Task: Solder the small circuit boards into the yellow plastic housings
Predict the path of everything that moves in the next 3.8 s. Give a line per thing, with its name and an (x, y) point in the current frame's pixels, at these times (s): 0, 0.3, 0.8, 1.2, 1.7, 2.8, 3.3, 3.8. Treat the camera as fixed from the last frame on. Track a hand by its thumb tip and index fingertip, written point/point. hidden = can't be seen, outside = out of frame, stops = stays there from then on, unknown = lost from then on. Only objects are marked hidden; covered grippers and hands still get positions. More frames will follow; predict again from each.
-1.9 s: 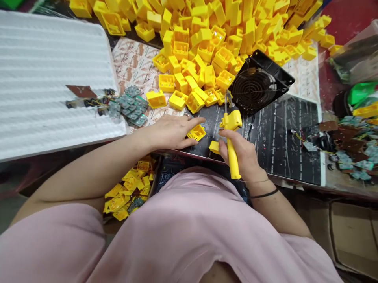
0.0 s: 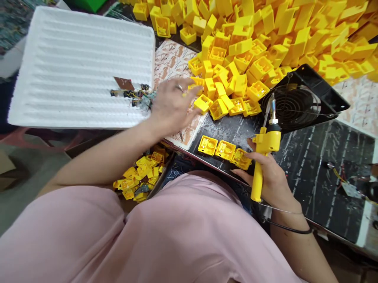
yellow soldering gun: (268, 142) (250, 136) (252, 141) (269, 140) (214, 122) (242, 129) (245, 118) (263, 144)
yellow plastic housing: (241, 159) (242, 159) (244, 160) (246, 160) (250, 160) stops
yellow plastic housing: (185, 112) (189, 126) (186, 137) (203, 138) stops
small green circuit board: hidden hidden hidden hidden (139, 42) (204, 148) (200, 162) hidden
left hand: (199, 115)/(200, 96) (180, 119)/(192, 128) (184, 141)/(201, 129) (170, 80)/(165, 83) (145, 23)/(139, 23) (220, 143)/(209, 143) (210, 156)/(208, 155) (187, 135)/(188, 137)
right hand: (233, 166)/(239, 153) (227, 159)/(229, 150) (231, 163)/(231, 153) (236, 162)/(243, 152) (198, 148)/(194, 139) (203, 156)/(212, 151) (210, 148)/(224, 135) (279, 172)/(305, 132)

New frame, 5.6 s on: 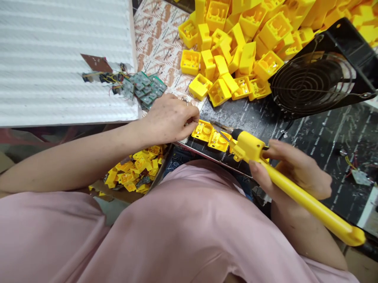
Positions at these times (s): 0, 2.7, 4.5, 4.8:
yellow soldering gun: (248, 147) (290, 121) (263, 170) (265, 171)
left hand: (193, 121)/(190, 123) (226, 113)/(227, 103) (203, 136)/(204, 137) (200, 138)/(200, 142)
right hand: (245, 162)/(271, 145) (243, 151)/(252, 143) (256, 184)/(271, 188) unknown

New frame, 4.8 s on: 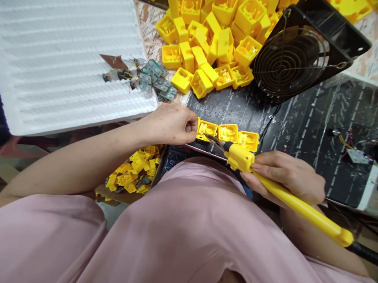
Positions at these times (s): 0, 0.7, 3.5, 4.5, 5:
yellow soldering gun: (248, 155) (253, 155) (288, 130) (267, 89) (278, 107)
left hand: (187, 132)/(189, 136) (189, 131)/(189, 134) (202, 123)/(199, 124) (219, 126)/(238, 113) (218, 114)/(220, 111)

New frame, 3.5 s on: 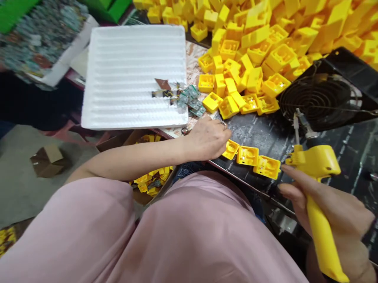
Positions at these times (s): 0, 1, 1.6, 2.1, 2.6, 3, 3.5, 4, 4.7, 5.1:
yellow soldering gun: (313, 163) (293, 123) (303, 140) (300, 164) (297, 185) (276, 179) (296, 183) (283, 180) (299, 181) (294, 183)
left hand: (223, 140)/(219, 140) (240, 146)/(260, 138) (241, 136)/(242, 132) (239, 141)/(240, 141) (232, 141)/(227, 143) (232, 141)/(226, 142) (232, 142)/(226, 143) (232, 143)/(227, 143) (232, 143)/(224, 143) (241, 146)/(236, 145)
right hand: (276, 178)/(278, 167) (244, 152)/(259, 142) (248, 153)/(265, 153) unknown

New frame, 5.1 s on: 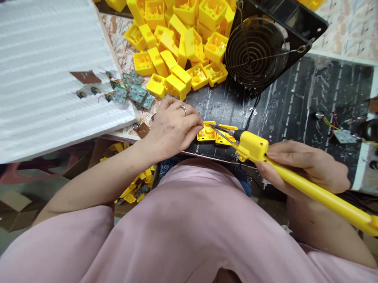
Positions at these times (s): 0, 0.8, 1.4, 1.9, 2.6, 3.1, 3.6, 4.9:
yellow soldering gun: (252, 147) (248, 148) (243, 150) (241, 152) (246, 116) (267, 96) (222, 91) (263, 127)
yellow plastic housing: (227, 135) (227, 135) (227, 135) (227, 135) (225, 136) (229, 124) (205, 117) (197, 115)
yellow plastic housing: (207, 132) (207, 132) (207, 132) (207, 132) (207, 132) (202, 139) (200, 143) (200, 143)
left hand: (200, 126)/(199, 126) (197, 131)/(194, 135) (198, 131)/(196, 136) (198, 132)/(196, 136) (197, 132)/(195, 134) (199, 134)/(199, 122) (174, 109)/(175, 112) (188, 119)/(189, 122)

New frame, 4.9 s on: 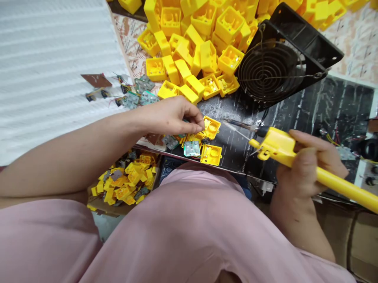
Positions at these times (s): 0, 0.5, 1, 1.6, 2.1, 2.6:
yellow soldering gun: (276, 145) (243, 150) (252, 152) (253, 147) (256, 147) (256, 143)
left hand: (199, 128)/(198, 130) (195, 126)/(193, 128) (197, 126)/(195, 127) (199, 116)/(191, 124) (181, 135)/(179, 141) (204, 118)/(205, 120)
right hand: (298, 154)/(299, 133) (241, 164)/(251, 168) (248, 167)/(254, 172) (253, 161)/(270, 149) (255, 158)/(284, 142) (256, 157)/(285, 141)

